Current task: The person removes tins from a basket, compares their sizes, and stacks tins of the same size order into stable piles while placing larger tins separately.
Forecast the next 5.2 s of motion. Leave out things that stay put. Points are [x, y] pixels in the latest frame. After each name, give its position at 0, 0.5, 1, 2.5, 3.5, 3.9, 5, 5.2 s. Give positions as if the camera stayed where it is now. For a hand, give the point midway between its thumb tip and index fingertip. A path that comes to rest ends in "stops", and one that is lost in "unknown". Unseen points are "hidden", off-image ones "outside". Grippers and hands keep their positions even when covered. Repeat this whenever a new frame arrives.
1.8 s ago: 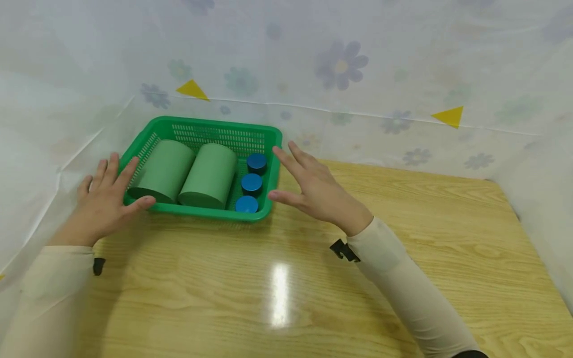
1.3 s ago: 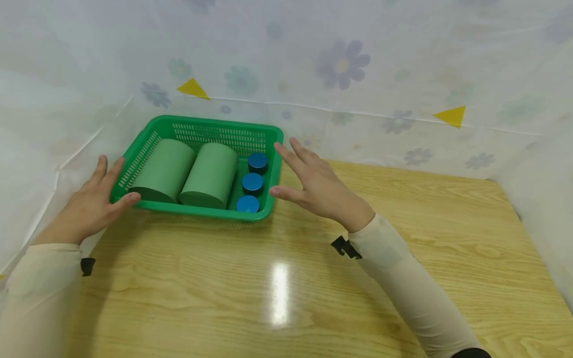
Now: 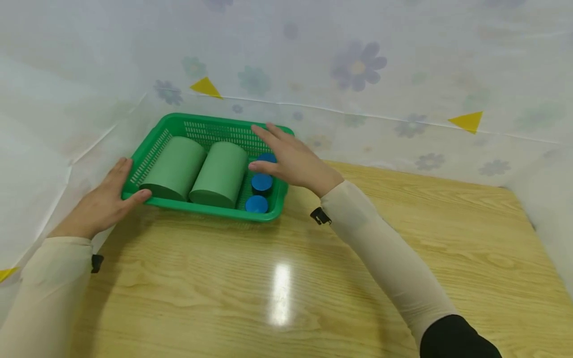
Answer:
small round blue-lidded tin: [267, 159] [267, 159] [265, 165] [261, 143] [286, 144] [302, 152] [357, 157] [365, 160]
right hand: [253, 146] [255, 143] [255, 149] [259, 141] [282, 141] [299, 149] [354, 152] [363, 156]

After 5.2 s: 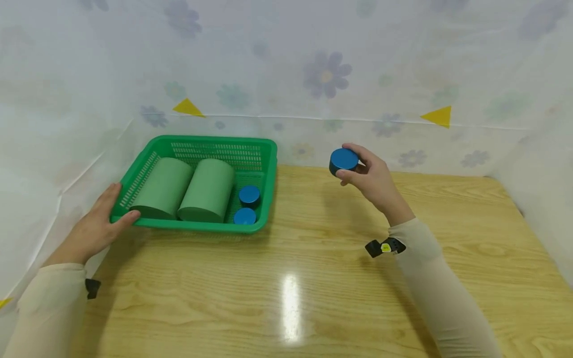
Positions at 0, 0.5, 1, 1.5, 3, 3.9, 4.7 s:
small round blue-lidded tin: [344, 162] [352, 175] [354, 182] [352, 185] [354, 190] stops
right hand: [342, 158] [352, 171] [355, 179] [353, 182] [368, 163] [264, 150] [234, 181]

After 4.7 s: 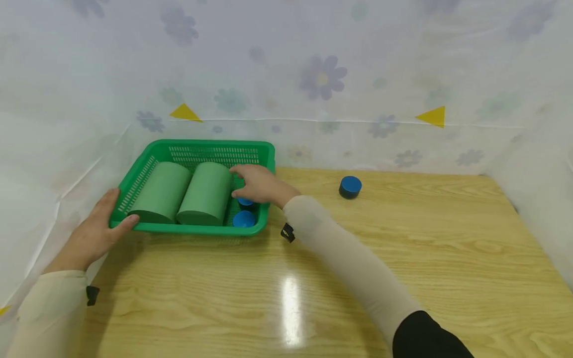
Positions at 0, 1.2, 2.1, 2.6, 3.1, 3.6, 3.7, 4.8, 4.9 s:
small round blue-lidded tin: [246, 202] [240, 174] [301, 173] [326, 174] [341, 170] [357, 171] [358, 172] [354, 178] [354, 178]
right hand: [232, 183] [240, 173] [299, 169] [324, 170] [341, 166] [358, 167] [359, 168] [356, 174] [355, 174]

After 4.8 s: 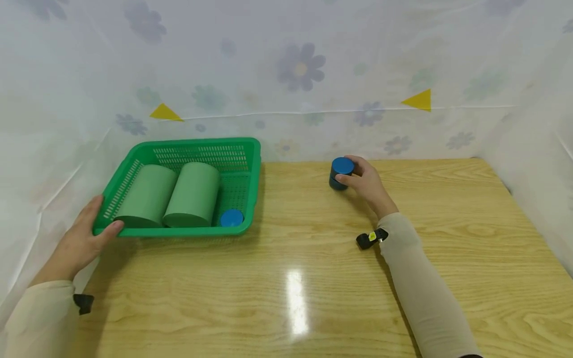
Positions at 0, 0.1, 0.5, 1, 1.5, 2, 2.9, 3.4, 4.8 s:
right hand: [344, 165] [344, 165] [345, 167] [344, 167] [345, 167] [345, 166] [352, 148] [326, 137] [220, 199]

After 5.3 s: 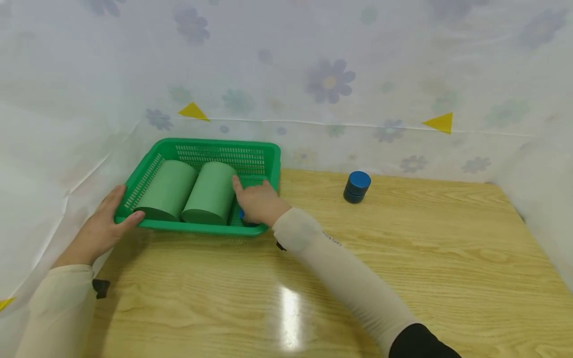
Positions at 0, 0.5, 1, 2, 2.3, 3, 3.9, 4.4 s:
small round blue-lidded tin: [244, 216] [246, 214] [239, 195] [276, 167] [301, 165] [363, 161] [363, 171] [362, 172]
right hand: [241, 198] [254, 209] [241, 194] [275, 163] [302, 162] [365, 157] [365, 168] [364, 169]

